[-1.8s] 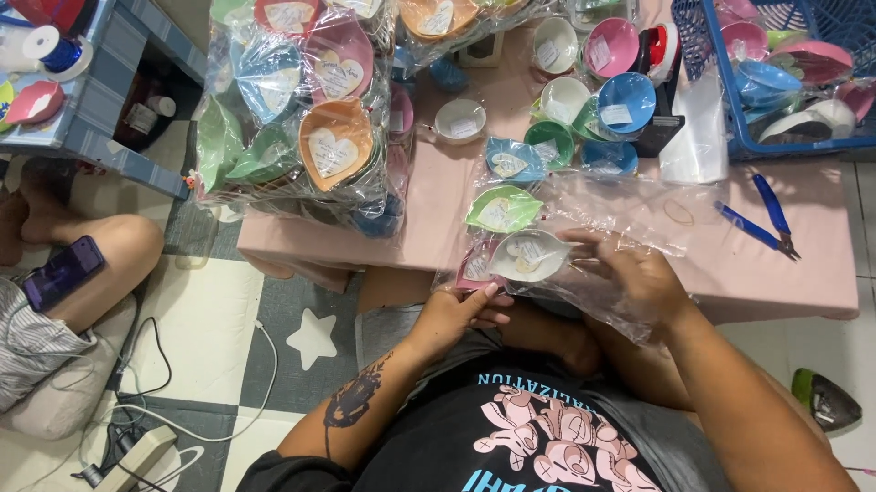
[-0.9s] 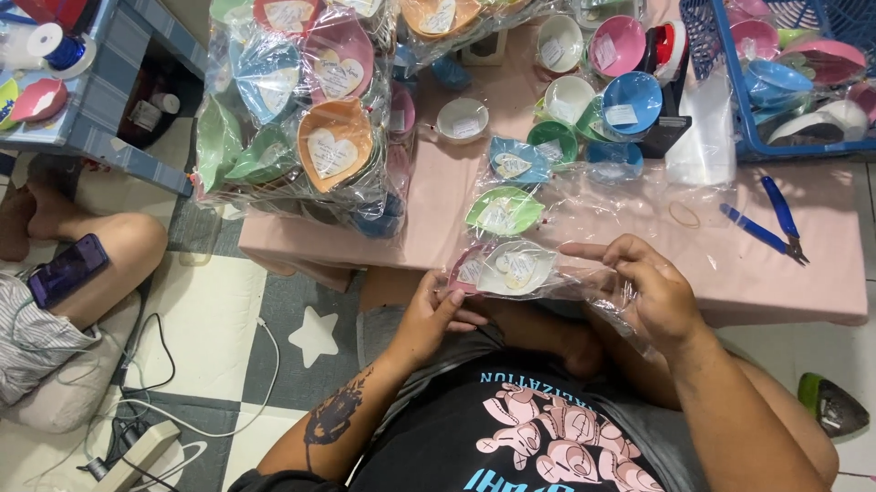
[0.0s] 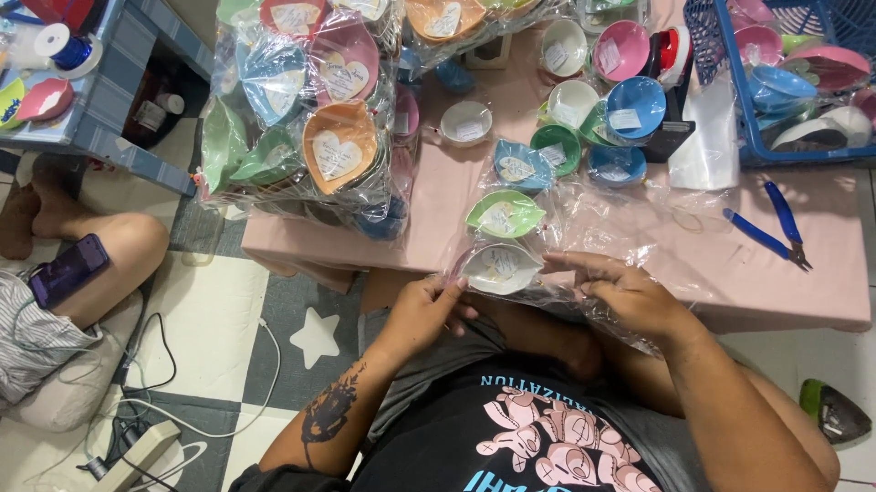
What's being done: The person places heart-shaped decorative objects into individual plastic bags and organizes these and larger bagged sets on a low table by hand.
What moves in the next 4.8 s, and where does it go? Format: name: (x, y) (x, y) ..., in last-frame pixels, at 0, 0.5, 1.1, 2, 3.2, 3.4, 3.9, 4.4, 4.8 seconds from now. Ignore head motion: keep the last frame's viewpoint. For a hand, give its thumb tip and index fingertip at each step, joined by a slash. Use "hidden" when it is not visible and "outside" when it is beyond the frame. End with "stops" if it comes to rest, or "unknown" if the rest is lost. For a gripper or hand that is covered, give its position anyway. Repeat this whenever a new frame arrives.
clear plastic bag: (568, 249) (566, 248) (577, 250) (568, 236) (568, 213) (565, 218) (564, 211) (566, 216) (571, 220)
green leaf-shaped dish: (597, 124) (597, 124) (597, 124) (597, 124) (597, 124) (597, 124) (602, 118) (688, 82) (737, 246)
wrapped round blue bowl: (634, 108) (634, 108) (634, 108) (634, 108) (627, 105) (625, 107) (506, 87) stops
left hand: (466, 278)/(473, 295) (459, 266)/(469, 301) (528, 265)/(526, 211) (530, 233)/(525, 183) (539, 209)/(530, 142) (537, 210)/(528, 148) (534, 208)/(526, 145) (535, 208)/(529, 150) (535, 197)/(529, 147)
right hand: (587, 284)/(548, 259) (573, 270)/(545, 251) (576, 281)/(544, 251) (585, 232)/(578, 186) (630, 144)/(613, 81) (623, 132)/(604, 82) (613, 119)/(596, 77) (728, 73)/(728, 54) (775, 234)/(772, 212)

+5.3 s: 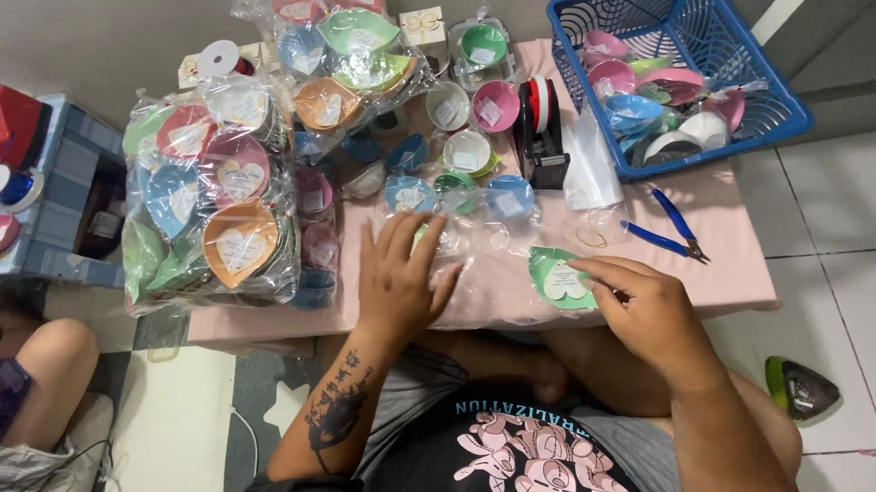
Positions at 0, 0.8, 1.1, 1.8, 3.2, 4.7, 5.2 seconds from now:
clear plastic bag: (490, 262) (450, 257) (442, 259) (449, 263) (448, 265) (461, 265) (452, 261)
green leaf-shaped dish: (563, 277) (505, 258) (487, 247) (460, 239) (436, 223) (434, 212) (421, 207)
left hand: (465, 269)/(445, 224) (477, 278)/(475, 279) (493, 287)/(490, 285) (462, 299)/(439, 260) (455, 273)/(461, 271) (462, 282)/(471, 281) (460, 278)/(468, 276)
right hand: (593, 282)/(574, 260) (531, 270)/(520, 244) (511, 274)/(501, 230) (481, 266)/(478, 216) (454, 236)/(453, 216) (454, 240)/(452, 211) (435, 235)/(444, 219)

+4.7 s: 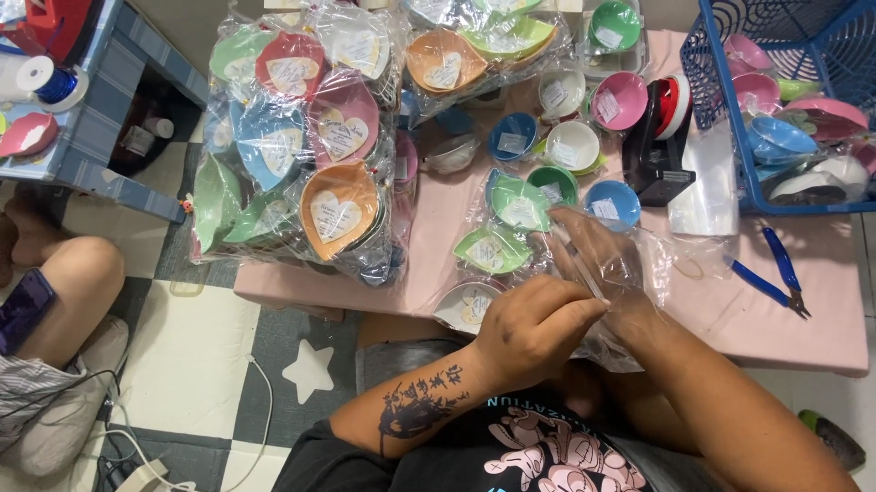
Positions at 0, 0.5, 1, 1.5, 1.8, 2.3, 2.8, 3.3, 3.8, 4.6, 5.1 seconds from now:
green leaf-shaped dish: (519, 202) (510, 195) (511, 190) (503, 188) (494, 183) stops
wrapped round pink bowl: (620, 100) (620, 100) (620, 100) (620, 100) (620, 100) (620, 100) (620, 100) (620, 100) (604, 123) (614, 160) (614, 160)
left hand: (594, 305)/(600, 304) (589, 298)/(597, 298) (508, 244)/(503, 186) (522, 243)/(522, 184) (534, 250)/(528, 188) (533, 255)/(525, 191) (532, 254)/(525, 186) stops
right hand: (539, 238)/(544, 206) (522, 230)/(537, 214) (541, 222)/(533, 203) (534, 231)/(524, 214) (624, 237)/(613, 241) (643, 154)/(619, 159) (586, 168)/(587, 147) (601, 182)/(595, 163) (614, 128)/(599, 91) (561, 103)/(562, 53) (578, 84)/(578, 67)

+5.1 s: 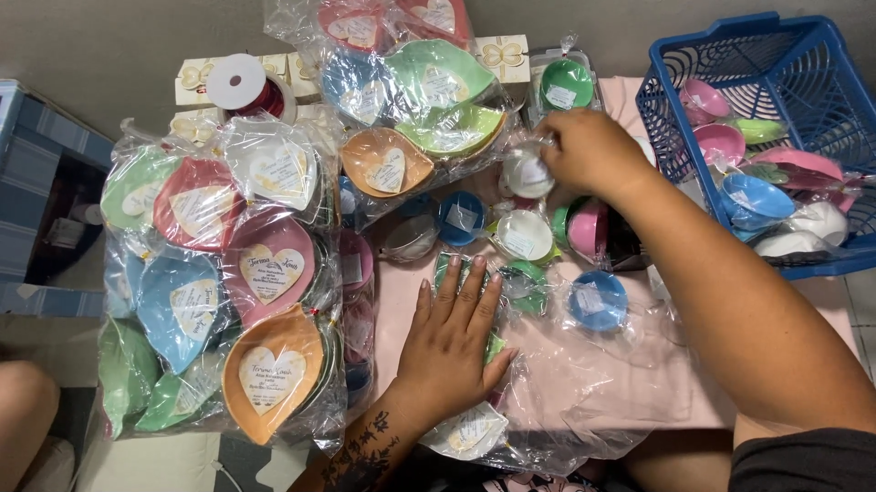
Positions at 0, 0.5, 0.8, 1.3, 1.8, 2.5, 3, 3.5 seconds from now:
clear plastic bag: (558, 372) (558, 374) (557, 373) (560, 373) (559, 378) (558, 406) (541, 386) (532, 389)
green leaf-shaped dish: (461, 272) (462, 273) (462, 273) (462, 274) (463, 276) (473, 294) stops
pink leaf-shaped dish: hidden (540, 172) (534, 170) (542, 140) (671, 157) (709, 383) (563, 356) (531, 342)
left hand: (516, 351)/(495, 275) (515, 352)/(495, 275) (516, 352)/(495, 275) (516, 351)/(495, 274) (518, 346)/(498, 274) (488, 362)/(481, 291) (467, 387)/(470, 333) (458, 388)/(464, 334)
right hand: (538, 155)/(537, 133) (536, 171)/(547, 163) (531, 184)/(549, 190) (566, 148)/(573, 154) (727, 174)/(733, 174) (740, 390)/(730, 341) (602, 369)/(590, 306) (557, 359)/(562, 317)

